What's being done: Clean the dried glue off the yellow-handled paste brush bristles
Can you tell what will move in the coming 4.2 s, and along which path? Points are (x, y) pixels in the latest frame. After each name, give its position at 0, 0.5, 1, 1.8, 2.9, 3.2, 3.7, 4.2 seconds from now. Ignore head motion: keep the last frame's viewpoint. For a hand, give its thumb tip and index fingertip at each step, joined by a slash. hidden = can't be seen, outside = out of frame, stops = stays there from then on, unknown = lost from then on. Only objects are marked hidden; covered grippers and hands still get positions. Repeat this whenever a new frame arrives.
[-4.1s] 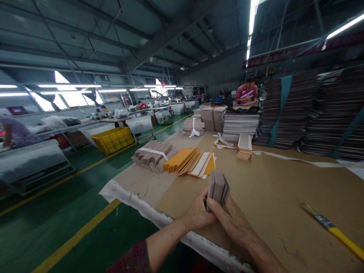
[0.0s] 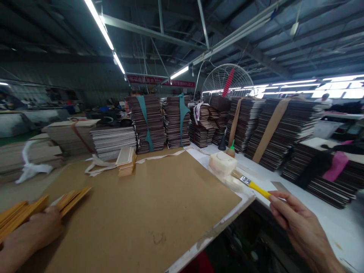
yellow-handled paste brush: (256, 187) (228, 221) outside (193, 256) (198, 255) (199, 256) (206, 262) outside

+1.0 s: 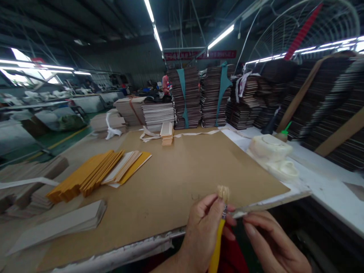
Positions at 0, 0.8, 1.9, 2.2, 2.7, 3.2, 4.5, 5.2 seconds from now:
yellow-handled paste brush: (221, 226) (235, 215) (243, 215) (244, 217) (251, 223) (249, 234) (241, 225) (245, 228)
left hand: (225, 196)/(232, 208) (241, 212)/(249, 224) (247, 223)/(254, 221) (249, 225)/(256, 230) (255, 233)/(258, 248) (255, 238)/(258, 247) (254, 230)/(250, 219) (259, 234)/(254, 227)
right hand: (245, 230)/(241, 225) (245, 214)/(240, 216) (256, 224)/(249, 217) (254, 220)/(250, 219) (259, 221)/(252, 225) (281, 209)/(279, 209) (260, 224)/(256, 217) (265, 226)/(265, 230)

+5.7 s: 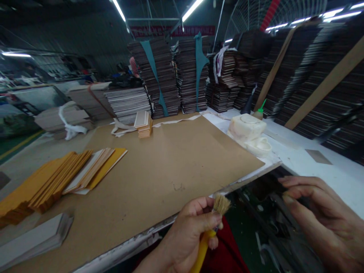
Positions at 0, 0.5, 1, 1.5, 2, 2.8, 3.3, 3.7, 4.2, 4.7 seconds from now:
yellow-handled paste brush: (210, 227) (215, 224) (213, 227) (213, 227) (214, 226) (211, 228) (216, 209) (220, 210) (225, 213) (216, 224)
left hand: (224, 221)/(224, 208) (235, 224)/(223, 206) (220, 202)/(220, 204) (225, 210)/(223, 208) (228, 210)/(223, 209) (227, 210)/(220, 208) (228, 210)/(220, 210) (230, 217)/(223, 213) (235, 220)/(228, 215) (233, 215)/(224, 207)
right hand: (285, 194)/(285, 197) (255, 208)/(250, 194) (233, 205)/(229, 210) (232, 206)/(229, 208) (230, 202)/(234, 213) (228, 206)/(230, 213) (235, 215)/(231, 215) (235, 211)/(233, 220) (242, 213)/(242, 220) (275, 204)/(275, 206)

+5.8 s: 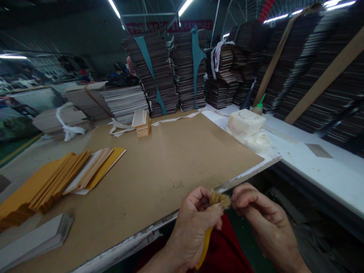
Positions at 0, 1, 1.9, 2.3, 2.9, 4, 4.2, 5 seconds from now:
yellow-handled paste brush: (210, 224) (211, 226) (210, 225) (213, 229) (218, 226) (220, 235) (221, 235) (222, 218)
left hand: (227, 209)/(216, 204) (231, 212)/(219, 205) (227, 208)/(216, 202) (222, 200)/(216, 210) (215, 195)/(216, 204) (219, 195)/(217, 206) (217, 196)/(218, 206) (225, 206)/(226, 217)
right hand: (241, 205)/(244, 214) (233, 208)/(226, 214) (231, 201)/(227, 202) (225, 201)/(225, 212) (228, 203)/(232, 209) (226, 204)/(217, 202) (226, 207)/(219, 204) (232, 212)/(231, 220)

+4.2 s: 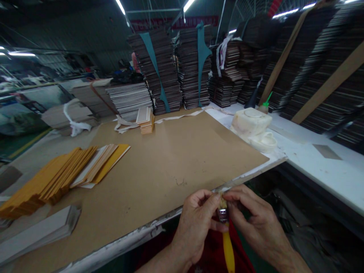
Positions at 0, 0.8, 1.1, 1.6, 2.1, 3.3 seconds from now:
yellow-handled paste brush: (225, 232) (226, 216) (221, 227) (225, 229) (215, 239) (226, 237)
left hand: (221, 193)/(222, 204) (230, 204)/(230, 215) (230, 202)/(230, 213) (240, 220)/(231, 205) (228, 232)/(228, 219) (227, 214)/(228, 213)
right hand: (231, 205)/(224, 202) (236, 210)/(235, 218) (235, 207)/(233, 214) (238, 204)/(235, 208) (266, 195)/(266, 197) (239, 209)/(237, 220)

